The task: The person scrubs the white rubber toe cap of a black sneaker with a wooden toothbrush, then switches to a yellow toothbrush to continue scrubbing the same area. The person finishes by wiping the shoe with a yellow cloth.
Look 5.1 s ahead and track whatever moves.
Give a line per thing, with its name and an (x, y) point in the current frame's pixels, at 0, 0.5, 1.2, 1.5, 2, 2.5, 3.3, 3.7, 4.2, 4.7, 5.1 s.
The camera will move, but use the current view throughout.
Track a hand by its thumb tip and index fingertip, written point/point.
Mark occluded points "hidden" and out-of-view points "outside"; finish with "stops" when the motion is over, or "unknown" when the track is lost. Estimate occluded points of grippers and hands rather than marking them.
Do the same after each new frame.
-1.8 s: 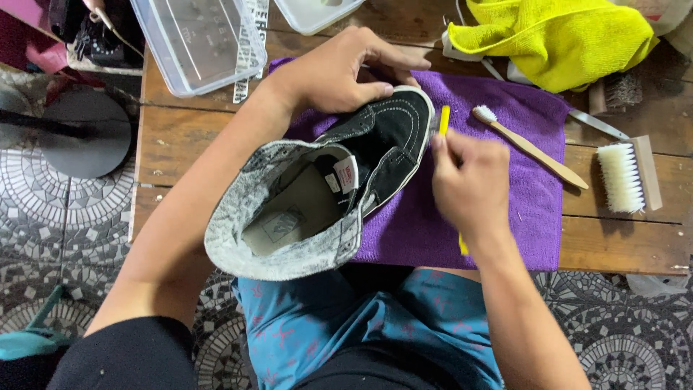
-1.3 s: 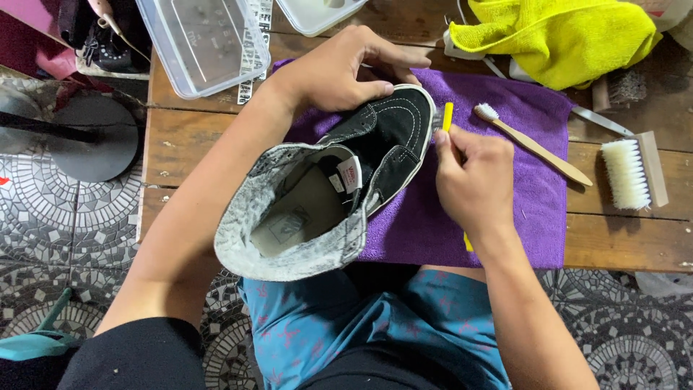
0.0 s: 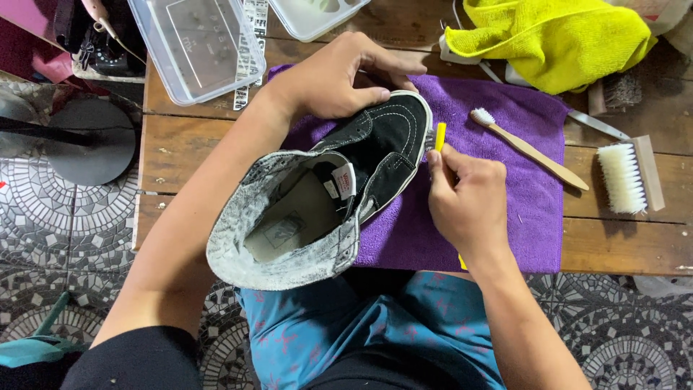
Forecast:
yellow toothbrush: (449, 190) (452, 169) (460, 159) (464, 153) (458, 157) (452, 184) (445, 190) (456, 172) (453, 183) (451, 197) (454, 184)
right hand: (432, 156)/(446, 187) (437, 132)/(455, 168) (437, 121)/(473, 148) (434, 117)/(474, 141) (435, 130)/(461, 156) (433, 149)/(452, 181) (431, 152)/(446, 186) (438, 132)/(468, 164) (438, 144)/(463, 177) (435, 161)/(455, 194) (438, 147)/(458, 181)

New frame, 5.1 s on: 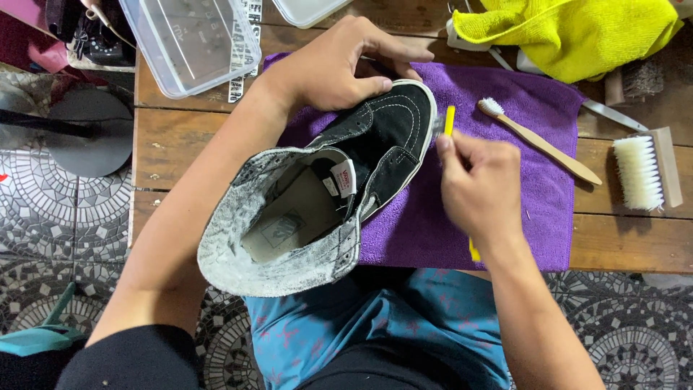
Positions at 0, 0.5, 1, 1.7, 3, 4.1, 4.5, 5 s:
yellow toothbrush: (460, 179) (464, 162) (470, 159) (475, 163) (498, 83) (491, 94) (498, 99) (496, 91)
left hand: (386, 83)/(433, 54) (390, 86)/(433, 57) (390, 84)/(431, 56) (384, 86)/(431, 54) (390, 83)/(429, 36) stops
right hand: (443, 139)/(464, 176) (444, 121)/(474, 155) (446, 124)/(473, 156) (444, 132)/(482, 159) (445, 84)/(442, 88) (443, 87)/(452, 105) (449, 93)/(470, 113) (442, 89)/(464, 107)

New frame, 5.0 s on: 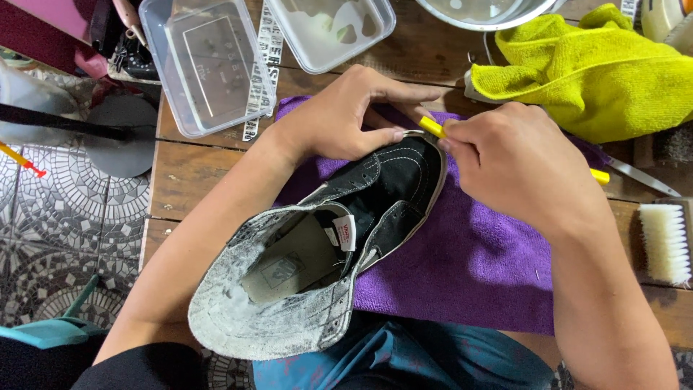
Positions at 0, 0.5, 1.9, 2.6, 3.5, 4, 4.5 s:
yellow toothbrush: (511, 151) (496, 154) (498, 154) (485, 148) (489, 157) (483, 148) (483, 151)
right hand: (455, 143)/(477, 162) (462, 150)/(459, 163) (456, 148)/(501, 172) (447, 145)/(487, 165) (453, 150)/(509, 162) (447, 141)/(494, 158) (447, 143)/(497, 161)

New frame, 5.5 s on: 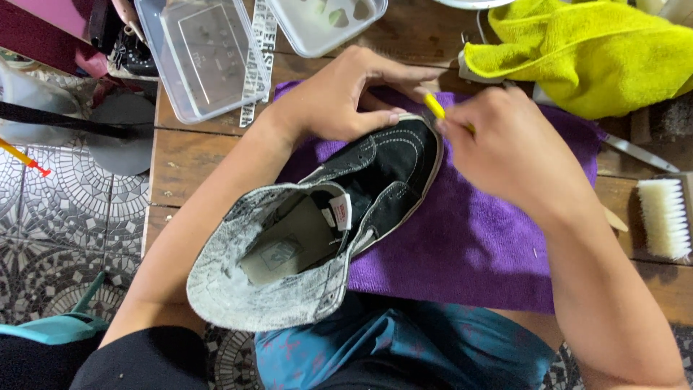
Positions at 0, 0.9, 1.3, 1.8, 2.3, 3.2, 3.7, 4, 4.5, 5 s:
black high-top sneaker: (318, 222) (325, 217) (326, 217) (322, 211) (321, 210) (322, 205) (324, 205) (322, 208) (327, 212) (329, 206)
yellow toothbrush: (476, 136) (471, 170) (485, 158) (488, 178) (479, 210) (454, 273) (455, 292) (471, 262) (445, 227) (458, 220)
left hand: (403, 118)/(444, 68) (395, 116)/(442, 71) (394, 114)/(444, 72) (396, 115)/(445, 76) (399, 117)/(446, 78) (410, 119)/(438, 81) (406, 116)/(431, 85) (398, 120)/(433, 83) (392, 113)/(432, 91) (401, 110)/(423, 106)
right hand: (447, 129)/(487, 144) (457, 136)/(468, 157) (457, 124)/(469, 150) (456, 128)/(468, 150) (453, 157)/(467, 184) (435, 214)/(445, 241) (432, 250)/(421, 257) (457, 199)/(469, 238) (452, 165)/(476, 207) (455, 166)/(491, 204)

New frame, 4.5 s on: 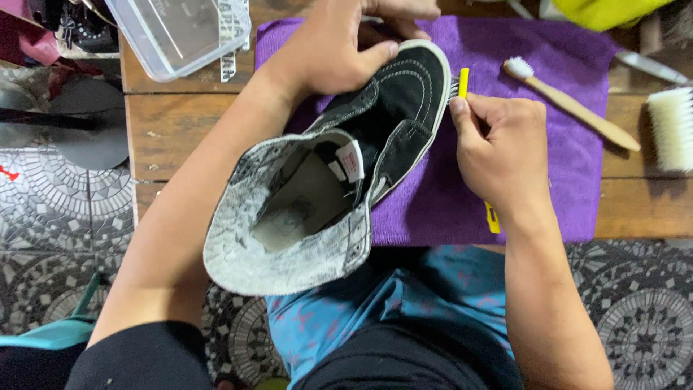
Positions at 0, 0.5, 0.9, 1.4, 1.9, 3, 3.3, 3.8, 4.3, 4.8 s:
yellow toothbrush: (475, 148) (488, 140) (489, 141) (491, 128) (506, 175) (485, 165) stops
yellow cloth: (606, 11) (606, 11) (606, 11) (606, 11) (606, 11) outside outside outside (551, 28) (547, 34)
left hand: (389, 48)/(433, 15) (399, 44)/(422, 37) (388, 48)/(433, 15) (384, 51)/(439, 16) (391, 48)/(439, 15) (395, 45)/outside (392, 47)/outside (389, 48)/(441, 13) (385, 47)/(441, 17) (397, 46)/(438, 20)
right hand: (456, 102)/(487, 142) (460, 103)/(502, 137) (460, 102)/(501, 136) (458, 87)/(501, 124) (474, 154)/(485, 171) (434, 20)/(431, 27) (444, 35)/(424, 35) (462, 69)/(447, 68) (462, 138)/(437, 133) (453, 130)/(453, 114)

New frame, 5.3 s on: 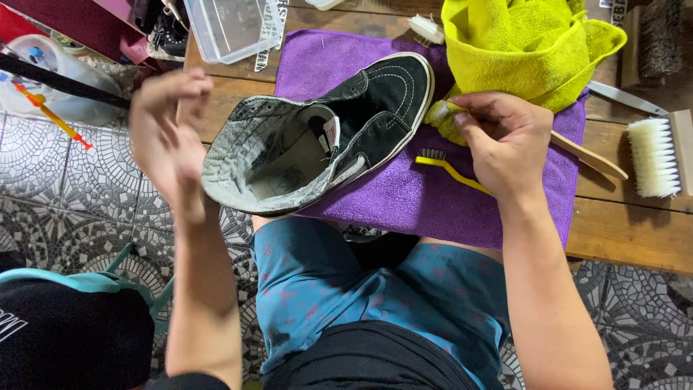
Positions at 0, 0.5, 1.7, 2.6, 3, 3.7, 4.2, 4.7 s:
black high-top sneaker: (321, 139) (314, 137) (319, 126) (314, 114) (304, 104) (316, 114) (326, 117) (325, 119)
yellow cloth: (520, 51) (525, 54) (518, 61) (512, 65) (517, 62) (532, 42) (542, 25) (535, 32)
left hand: (187, 168)/(192, 91) (305, 182)/(257, 151) (312, 172)/(264, 143) (310, 165)/(248, 123) (277, 130)/(257, 112) (306, 164)/(257, 138) (315, 174)/(271, 156) (314, 170)/(264, 149)
right hand: (457, 115)/(454, 104) (469, 108)/(469, 94) (442, 103)/(429, 98) (439, 116)/(441, 106) (458, 98)/(464, 93) (488, 14)/(479, 9) (454, 39)/(439, 32) (456, 73)/(440, 72)

